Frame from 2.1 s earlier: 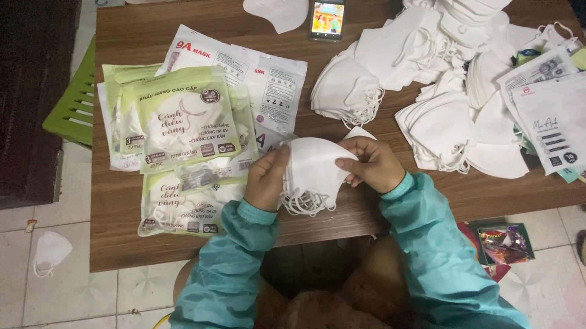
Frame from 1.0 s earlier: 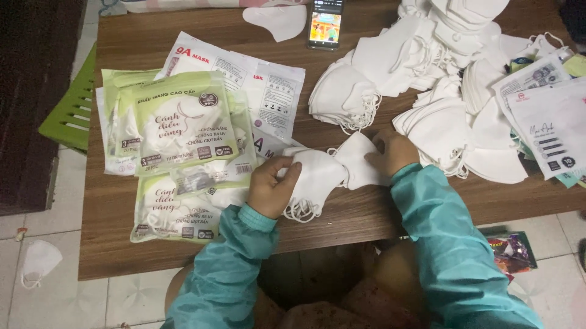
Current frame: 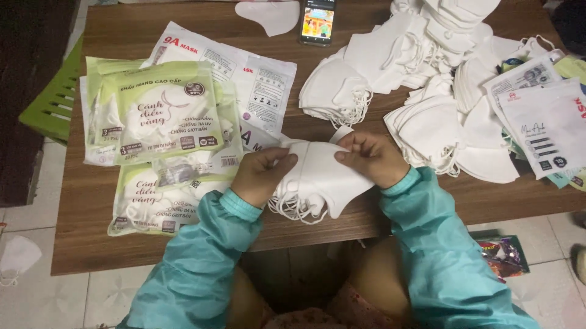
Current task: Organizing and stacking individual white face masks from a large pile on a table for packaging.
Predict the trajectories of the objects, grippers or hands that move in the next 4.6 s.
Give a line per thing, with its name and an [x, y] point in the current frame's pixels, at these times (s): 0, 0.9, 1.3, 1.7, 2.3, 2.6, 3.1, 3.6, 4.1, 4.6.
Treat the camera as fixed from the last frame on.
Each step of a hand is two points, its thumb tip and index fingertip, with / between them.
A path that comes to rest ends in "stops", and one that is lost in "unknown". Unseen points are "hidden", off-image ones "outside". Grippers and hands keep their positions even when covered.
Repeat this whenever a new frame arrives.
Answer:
stack of white face masks: [299, 180] [307, 176] [309, 183] [303, 180] [305, 189] [305, 188] [316, 185] stops
white face mask: [342, 134] [342, 134] [343, 154] [360, 138] [322, 185] [322, 183] hidden hidden hidden hidden
left hand: [292, 158]/[293, 156] [295, 161]/[293, 158] [297, 168]/[295, 164] [293, 164]/[289, 161] [300, 167]/[297, 165] [300, 163]/[301, 165] [303, 165]/[299, 164] [299, 163]/[295, 160] [300, 170]/[297, 164] [301, 169]/[300, 167]
right hand: [340, 157]/[340, 151] [353, 140]/[357, 134] [355, 154]/[365, 137] [389, 124]/[390, 114] [335, 167]/[333, 162] [335, 163]/[333, 159] [334, 164]/[334, 157] [423, 132]/[456, 99] [415, 141]/[451, 126] [428, 140]/[429, 116]

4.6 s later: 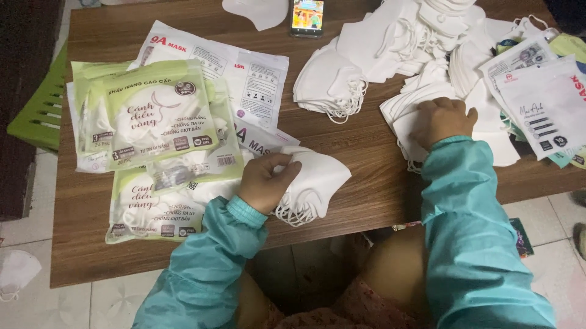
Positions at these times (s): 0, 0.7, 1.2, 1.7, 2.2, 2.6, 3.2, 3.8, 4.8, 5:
stack of white face masks: [313, 183] [312, 182] [306, 182] [305, 182] [316, 182] [325, 186] [327, 180] [288, 151] [289, 163] [288, 164]
white face mask: [416, 121] [404, 126] [332, 172] [325, 176] hidden hidden hidden hidden hidden hidden
small stack of white face masks: hidden hidden hidden hidden hidden hidden hidden [317, 181] [341, 159] [341, 159]
left hand: [296, 168]/[295, 165] [296, 167]/[294, 163] [295, 158]/[292, 158] [295, 158]/[292, 156] [295, 163]/[294, 162] [312, 167]/[305, 163] [317, 162]/[314, 156] [258, 133]/[255, 104] [274, 158]/[281, 144] [276, 156]/[279, 145]
right hand: [422, 132]/[423, 107] [427, 107]/[422, 100] [338, 147]/[333, 146] [327, 153]/[325, 153] [339, 145]/[337, 142] [404, 142]/[408, 110] [398, 129]/[402, 104] [315, 171]/[331, 141] [361, 134]/[359, 126] [369, 126]/[370, 120]

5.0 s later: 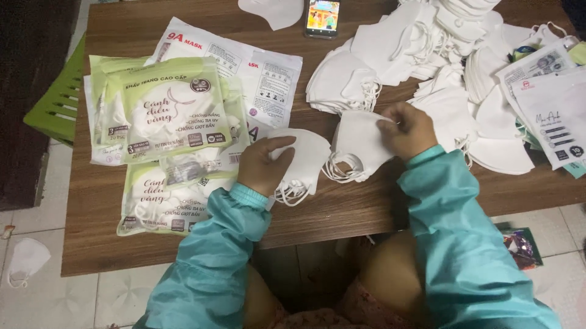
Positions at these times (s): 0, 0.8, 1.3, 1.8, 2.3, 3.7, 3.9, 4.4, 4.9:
stack of white face masks: [300, 161] [311, 177] [314, 172] [309, 168] [303, 169] [317, 176] [317, 178] [316, 172] [314, 170]
white face mask: [363, 141] [326, 170] hidden hidden hidden hidden hidden hidden hidden
white face mask: hidden hidden [356, 146] [358, 143] [351, 158] [329, 167] [328, 170] hidden hidden
left hand: [289, 153]/[292, 142] [305, 152]/[300, 153] [299, 150]/[299, 153] [294, 146]/[294, 149] [295, 145]/[292, 147] [298, 143]/[306, 151] [304, 148]/[301, 151] [299, 147]/[297, 149] [296, 145]/[294, 147]
right hand: [384, 126]/[384, 120] [334, 150]/[332, 146] [364, 145]/[371, 122] [373, 128]/[374, 124] [360, 134]/[359, 126] [336, 145]/[335, 139] [335, 150]/[334, 144] [366, 146]/[370, 127] [373, 128]/[375, 119]

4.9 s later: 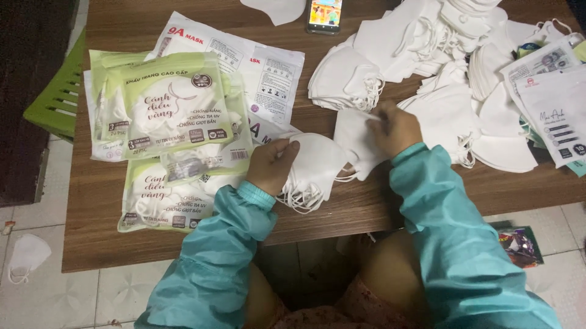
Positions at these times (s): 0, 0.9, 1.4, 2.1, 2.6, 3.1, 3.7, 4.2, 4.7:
stack of white face masks: [313, 167] [314, 172] [315, 167] [314, 167] [308, 168] [320, 174] [332, 174] [285, 142] [297, 149]
white face mask: [359, 139] [325, 165] hidden hidden hidden hidden hidden hidden hidden
white face mask: hidden hidden [356, 149] [359, 142] [357, 143] [328, 166] hidden hidden hidden
small stack of white face masks: hidden hidden hidden hidden hidden hidden hidden [323, 184] [334, 166]
left hand: [296, 143]/[294, 145] [300, 146]/[300, 148] [298, 145]/[296, 147] [297, 144]/[297, 147] [295, 144]/[295, 144] [307, 149]/[305, 151] [320, 154]/[316, 152] [253, 126]/[257, 121] [266, 133]/[275, 116]
right hand: [373, 125]/[375, 116] [333, 147]/[333, 142] [363, 133]/[366, 122] [375, 132]/[375, 123] [374, 128]/[373, 119] [336, 150]/[334, 147] [364, 120]/[367, 118] [320, 166]/[320, 153] [330, 173]/[328, 159]

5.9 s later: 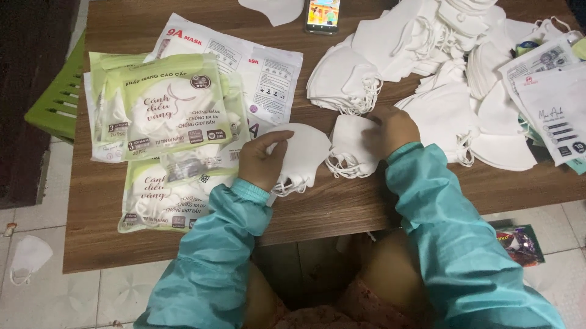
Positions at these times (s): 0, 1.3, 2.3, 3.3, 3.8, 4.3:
white face mask: [354, 141] [350, 139] [325, 163] hidden hidden hidden
left hand: [282, 143]/[291, 133] [286, 142]/[290, 133] [300, 141]/[299, 138] [284, 138]/[289, 136] stops
right hand: [366, 136]/[369, 119] [365, 139]/[366, 122] [334, 143]/[332, 135] [354, 148]/[358, 124] [357, 148]/[358, 130] [356, 140]/[361, 125]

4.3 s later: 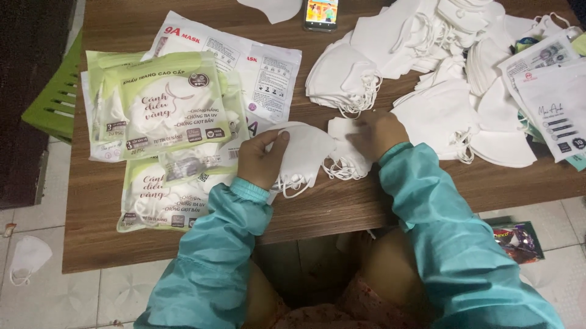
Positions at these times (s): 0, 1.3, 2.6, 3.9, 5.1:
stack of white face masks: [300, 155] [296, 159] [306, 156] [305, 154] [310, 174]
white face mask: [348, 139] [329, 156] hidden hidden hidden
white face mask: hidden hidden [351, 142] [370, 130] [328, 170]
left hand: [281, 136]/[286, 133] [287, 136]/[291, 135] [287, 137]/[294, 135] [284, 136]/[291, 134] [304, 147]/[305, 144]
right hand: [355, 140]/[360, 124] [336, 135]/[337, 128] [355, 146]/[362, 121] [379, 115]/[384, 109] [320, 160]/[321, 154]

